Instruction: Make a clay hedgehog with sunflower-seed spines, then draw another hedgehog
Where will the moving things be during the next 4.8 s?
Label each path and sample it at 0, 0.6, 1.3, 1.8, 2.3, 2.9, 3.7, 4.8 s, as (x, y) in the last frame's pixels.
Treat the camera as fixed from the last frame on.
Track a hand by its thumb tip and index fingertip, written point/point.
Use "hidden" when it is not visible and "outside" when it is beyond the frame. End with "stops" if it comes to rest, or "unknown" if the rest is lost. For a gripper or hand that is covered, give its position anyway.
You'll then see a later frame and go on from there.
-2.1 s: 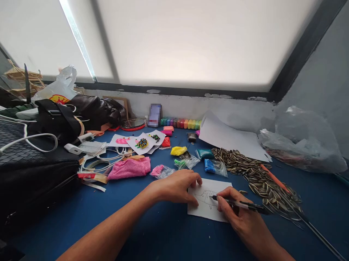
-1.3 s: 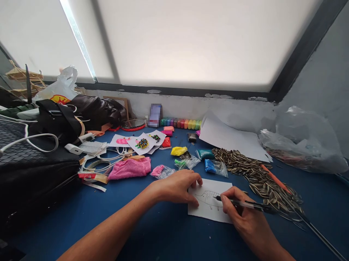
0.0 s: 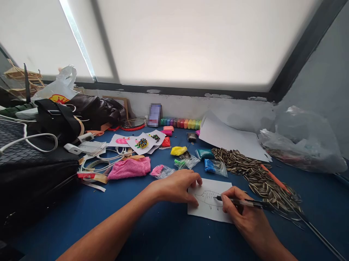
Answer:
black and clear pen: (242, 202) (244, 203) (246, 202) (252, 201) (247, 201) (250, 201) stops
right hand: (223, 195)/(224, 206) (223, 195)/(225, 206) (225, 194)/(228, 206) (229, 193)/(234, 207) (227, 195)/(230, 208) (229, 194)/(233, 208) (229, 194)/(232, 206) (229, 196)/(234, 209)

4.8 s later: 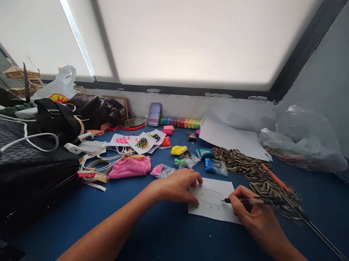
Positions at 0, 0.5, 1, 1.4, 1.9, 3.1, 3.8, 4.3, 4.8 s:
black and clear pen: (252, 201) (253, 200) (253, 200) (254, 200) (249, 205) (249, 201) (241, 196) (237, 197) (236, 197)
small white paper with hedgehog pen drawing: (212, 199) (212, 199) (212, 199) (212, 199) (211, 199) (213, 192) stops
left hand: (198, 207)/(202, 187) (198, 207)/(202, 187) (198, 207)/(201, 187) (197, 207)/(202, 186) (196, 185)/(201, 180) (198, 179)/(198, 177) (198, 180)/(202, 176) (200, 199)/(203, 185) (200, 199)/(204, 185)
right hand: (230, 195)/(235, 208) (231, 195)/(236, 208) (231, 195)/(235, 208) (232, 195)/(238, 209) (225, 197)/(231, 211) (226, 193)/(230, 204) (221, 189)/(224, 201) (217, 190)/(219, 201) (217, 191)/(218, 201)

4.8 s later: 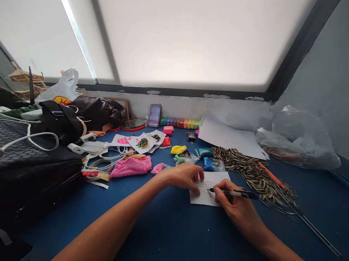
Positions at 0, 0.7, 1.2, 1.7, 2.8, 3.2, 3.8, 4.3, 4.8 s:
black and clear pen: (233, 193) (236, 193) (234, 192) (235, 193) (237, 193) (238, 193) (239, 192) (239, 193) (243, 191)
right hand: (215, 187)/(216, 197) (217, 186)/(220, 197) (216, 186)/(218, 196) (217, 188)/(219, 198) (218, 187)/(220, 196) (218, 187)/(221, 197) (221, 186)/(223, 197) (221, 187)/(223, 197) (226, 186)/(228, 197)

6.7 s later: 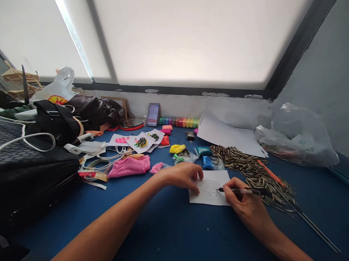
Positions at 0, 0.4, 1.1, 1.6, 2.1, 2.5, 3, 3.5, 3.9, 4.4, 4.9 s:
black and clear pen: (242, 191) (246, 189) (245, 190) (246, 190) (248, 189) (247, 189) (247, 190) (237, 192) (233, 192) stops
right hand: (224, 184)/(228, 196) (226, 183)/(229, 195) (226, 184)/(229, 195) (227, 185)/(229, 196) (229, 184)/(232, 196) (229, 185)/(231, 195) (228, 186)/(231, 197) (217, 186)/(220, 197) (214, 187)/(217, 198) stops

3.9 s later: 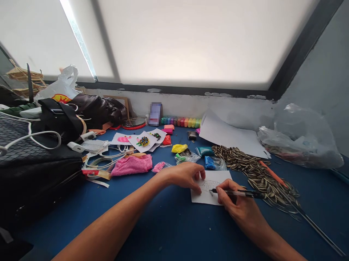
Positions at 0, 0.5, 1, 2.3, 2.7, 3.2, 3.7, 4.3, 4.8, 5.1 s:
black and clear pen: (236, 193) (236, 193) (236, 194) (238, 193) (239, 193) (240, 193) stops
right hand: (216, 187)/(219, 198) (217, 187)/(219, 198) (217, 188)/(219, 198) (220, 188)/(222, 197) (221, 188)/(223, 199) (221, 187)/(224, 198) stops

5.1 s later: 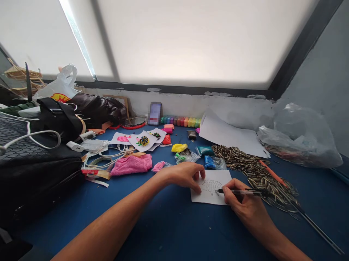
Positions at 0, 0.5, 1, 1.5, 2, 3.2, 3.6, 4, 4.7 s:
black and clear pen: (242, 191) (243, 192) (246, 190) (246, 191) (246, 191) (247, 191) (251, 189) (259, 191) hidden
left hand: (201, 195)/(204, 181) (200, 195)/(203, 181) (200, 195)/(204, 181) (200, 195)/(203, 181) (200, 195)/(203, 181) (200, 195)/(203, 181) (200, 195)/(203, 181) (201, 186)/(204, 179) (193, 172)/(195, 172)
right hand: (223, 186)/(227, 198) (223, 186)/(226, 198) (226, 185)/(229, 196) (226, 185)/(229, 197) (227, 185)/(230, 198) (228, 185)/(232, 197) (232, 185)/(236, 197) (237, 180)/(233, 178) (249, 186)/(237, 181)

